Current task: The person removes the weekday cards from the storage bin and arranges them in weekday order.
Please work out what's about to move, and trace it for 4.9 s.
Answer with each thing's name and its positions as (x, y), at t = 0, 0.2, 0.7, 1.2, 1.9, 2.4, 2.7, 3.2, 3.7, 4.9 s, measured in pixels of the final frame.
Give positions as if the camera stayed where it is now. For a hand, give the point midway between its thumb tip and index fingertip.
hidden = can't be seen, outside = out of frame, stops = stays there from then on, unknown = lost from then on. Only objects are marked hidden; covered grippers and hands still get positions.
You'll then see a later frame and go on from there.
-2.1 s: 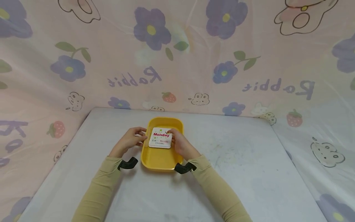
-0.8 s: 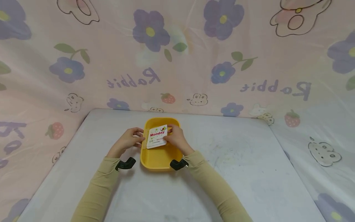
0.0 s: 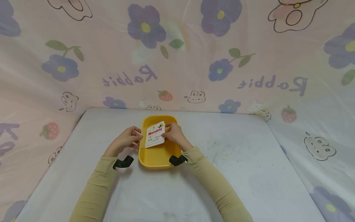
yellow plastic storage bin: (160, 142) (160, 143) (160, 142) (160, 142) (157, 141) (156, 140) (156, 140) (155, 138) (155, 137) (156, 135)
white Monday card: (155, 134) (155, 134) (157, 132) (157, 129) (169, 121) (186, 118) (192, 120) (191, 123) (189, 124) (186, 125)
left hand: (143, 135) (142, 135) (142, 135) (142, 135) (140, 133) (140, 133) (140, 132) (139, 131) (139, 128) (140, 127)
right hand: (164, 131) (165, 131) (167, 131) (168, 130) (181, 123) (197, 123) (203, 124) (201, 128) (199, 128) (197, 129)

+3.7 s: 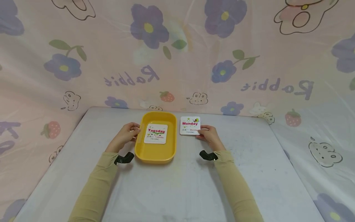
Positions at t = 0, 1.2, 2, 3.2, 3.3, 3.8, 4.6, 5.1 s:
right hand: (201, 129) (199, 130) (199, 132) (198, 124) (197, 123) (181, 118) (164, 123) (165, 124)

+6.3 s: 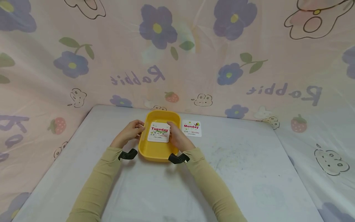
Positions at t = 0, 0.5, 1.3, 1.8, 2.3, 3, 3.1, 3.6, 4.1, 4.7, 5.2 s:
white Tuesday card: (159, 132) (157, 131) (157, 130) (157, 129) (158, 129) (167, 123) (170, 122) (184, 119) (206, 123) (213, 128) (213, 129)
right hand: (171, 125) (168, 123) (167, 126) (166, 126) (168, 126) (177, 123) (180, 123) (197, 123) (218, 128) (225, 134) (223, 134)

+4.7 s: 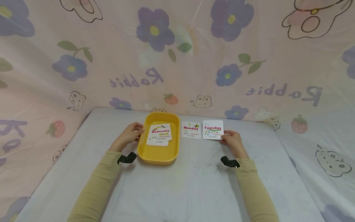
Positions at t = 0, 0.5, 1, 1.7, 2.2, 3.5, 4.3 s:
right hand: (224, 135) (223, 135) (224, 136) (223, 137) (223, 137) (224, 138) (212, 127)

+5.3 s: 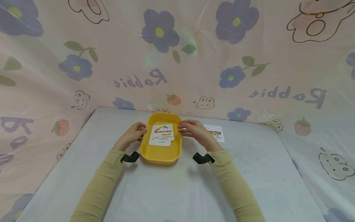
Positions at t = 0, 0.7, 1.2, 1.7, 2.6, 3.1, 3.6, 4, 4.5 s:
right hand: (182, 124) (170, 125) (171, 124) (171, 126) (172, 127) (172, 125) (173, 127) (171, 129) (169, 130)

